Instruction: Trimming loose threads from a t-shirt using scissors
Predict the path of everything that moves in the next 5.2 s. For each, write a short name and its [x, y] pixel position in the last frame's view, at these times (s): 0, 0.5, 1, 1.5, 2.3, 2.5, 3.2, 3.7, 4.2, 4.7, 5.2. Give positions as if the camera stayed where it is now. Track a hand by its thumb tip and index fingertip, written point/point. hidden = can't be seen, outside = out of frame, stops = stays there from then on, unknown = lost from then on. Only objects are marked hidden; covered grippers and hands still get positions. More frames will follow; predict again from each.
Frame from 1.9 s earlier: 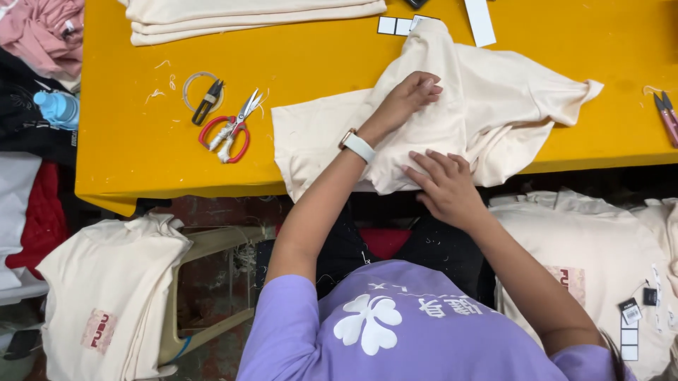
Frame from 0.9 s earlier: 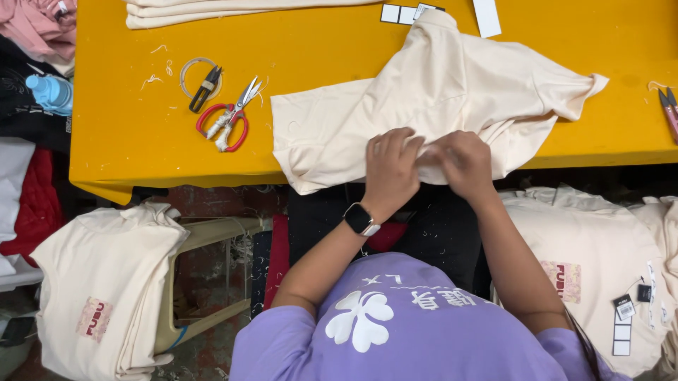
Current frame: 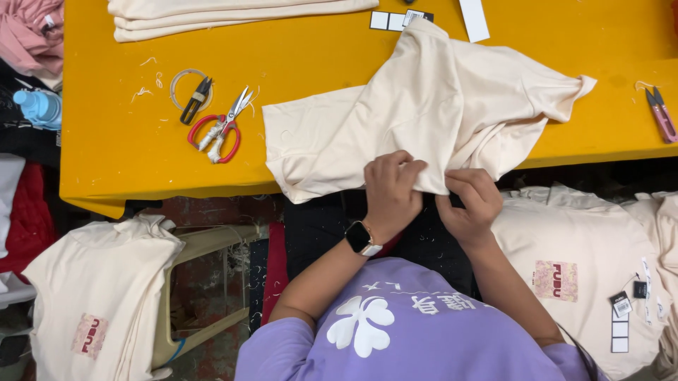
cream t-shirt: [440, 114] [438, 120] [437, 116] [431, 122] [436, 127] [434, 124] [426, 116] [433, 113] [424, 105] stops
red-handled scissors: [224, 125] [224, 125] [224, 125] [224, 125] [224, 125] [224, 125] [224, 125] [224, 125] [220, 129] [329, 178] [365, 183]
left hand: [410, 184]/[424, 165] [344, 172]/[350, 159] [328, 166]/[335, 134] [344, 175]/[350, 145] [356, 170]/[338, 148] [338, 155]/[326, 140] [263, 142]/[261, 128] [204, 105]/[190, 101] [221, 152]/[206, 140] [331, 202]/[329, 177] [363, 207]/[362, 188]
right hand: [437, 176]/[440, 183] [469, 158]/[443, 155] [489, 156]/[474, 145] [496, 149]/[465, 128] [516, 152]/[484, 147] [505, 157]/[482, 184] [444, 139]/[500, 67] [379, 153]/[417, 91] [385, 143]/[408, 121] [393, 146]/[406, 120] [391, 160]/[416, 115]

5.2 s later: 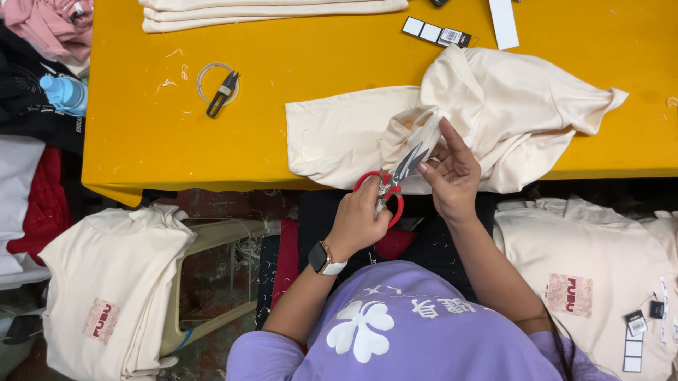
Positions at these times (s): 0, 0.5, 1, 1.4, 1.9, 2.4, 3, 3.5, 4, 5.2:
red-handled scissors: [389, 186] [393, 188] [397, 187] [400, 187] [401, 190] [402, 191] [404, 189] [375, 169] [394, 196] [419, 141]
left hand: [383, 210]/[384, 191] [388, 213]/[389, 192] [393, 213]/[393, 192] [394, 214]/[395, 193] [393, 216]/[395, 198] [396, 215]/[400, 198] [395, 214]/[400, 197] [378, 195]/[383, 167] [389, 220]/[391, 200] [412, 152]/[426, 124]
right hand: [416, 165]/[445, 121] [419, 166]/[446, 122] [419, 168]/[446, 126] [424, 166]/[448, 128] [426, 164]/[449, 130] [434, 164]/[450, 135] [426, 168]/[449, 130] [426, 172]/[453, 127] [429, 166]/[454, 125] [422, 175]/[445, 131]

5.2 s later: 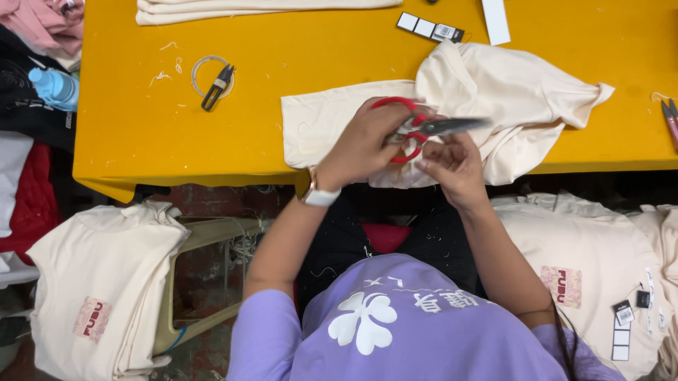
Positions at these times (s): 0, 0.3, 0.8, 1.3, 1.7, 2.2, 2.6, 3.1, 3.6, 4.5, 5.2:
red-handled scissors: [415, 129] [398, 64] [353, 89] [353, 147] [352, 153] [385, 151] [357, 141] [383, 179] [392, 180] [386, 151] [408, 144]
left hand: [408, 143]/[422, 114] [391, 80]/[394, 51] [370, 112]/[360, 94] [382, 165]/[370, 155] [378, 168]/[360, 153] [411, 158]/[395, 149] [387, 139]/[369, 132] [379, 203]/[378, 182] [387, 203]/[387, 186] [408, 161]/[397, 146] [405, 155]/[406, 137]
right hand: [418, 167]/[440, 123] [398, 190]/[407, 181] [468, 99]/[496, 59] [425, 139]/[441, 135] [419, 151]/[421, 129] [413, 160]/[426, 132] [416, 161]/[430, 132] [420, 161]/[436, 130] [420, 161]/[437, 129] [420, 160]/[433, 130] [415, 163]/[428, 137]

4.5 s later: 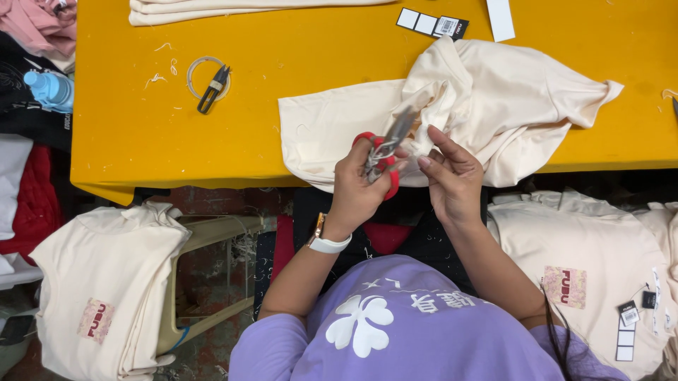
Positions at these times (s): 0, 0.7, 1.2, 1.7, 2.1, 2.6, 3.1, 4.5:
red-handled scissors: [383, 155] [407, 148] [411, 145] [406, 137] [405, 140] [401, 141] [383, 137] [391, 162]
left hand: [407, 165]/[395, 150] [404, 159]/[404, 141] [412, 160]/[408, 136] [414, 157]/[405, 130] [414, 156]/[407, 132] [407, 158]/[401, 135] [391, 155]/[388, 132] [399, 175]/[395, 156]

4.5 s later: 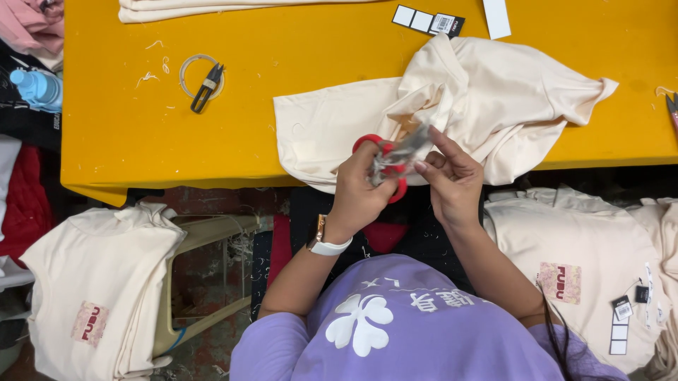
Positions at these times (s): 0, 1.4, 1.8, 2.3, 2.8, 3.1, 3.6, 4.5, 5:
red-handled scissors: [389, 161] [393, 145] [394, 146] [388, 145] [371, 142] [383, 181] [394, 181] [377, 170] [371, 179]
left hand: [397, 174]/[393, 154] [403, 164]/[396, 143] [404, 161]/[397, 142] [399, 164]/[393, 143] [398, 157]/[386, 139] [381, 207]/[380, 184] [386, 209]/[389, 187] [386, 188]/[380, 172] [376, 198]/[372, 182]
right hand: [416, 167]/[435, 131] [418, 168]/[441, 133] [418, 168]/[440, 129] [421, 167]/[442, 127] [428, 163]/[448, 124] [436, 159]/[452, 118] [432, 164]/[451, 121] [424, 161]/[435, 119] [406, 163]/[418, 124]

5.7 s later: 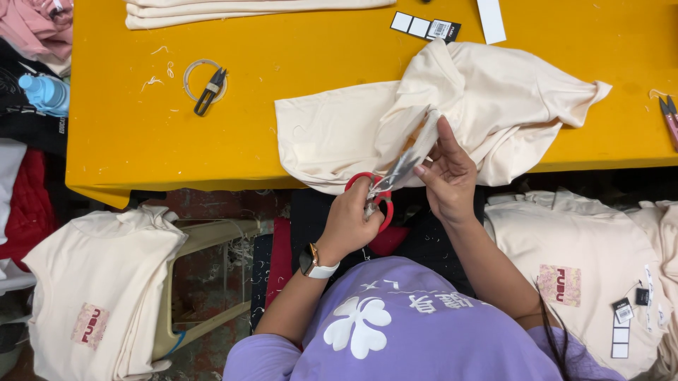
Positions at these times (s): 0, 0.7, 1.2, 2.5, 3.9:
red-handled scissors: [379, 189] [371, 166] [354, 174] [397, 189] [406, 183]
left hand: [378, 210]/[374, 194] [395, 178]/[380, 165] [379, 185]/[366, 175] [391, 214]/[387, 199] [400, 205]/[400, 197]
right hand: [413, 170]/[444, 120] [443, 164]/[483, 96] [465, 150]/[502, 84] [437, 160]/[456, 125] [429, 167]/[452, 129]

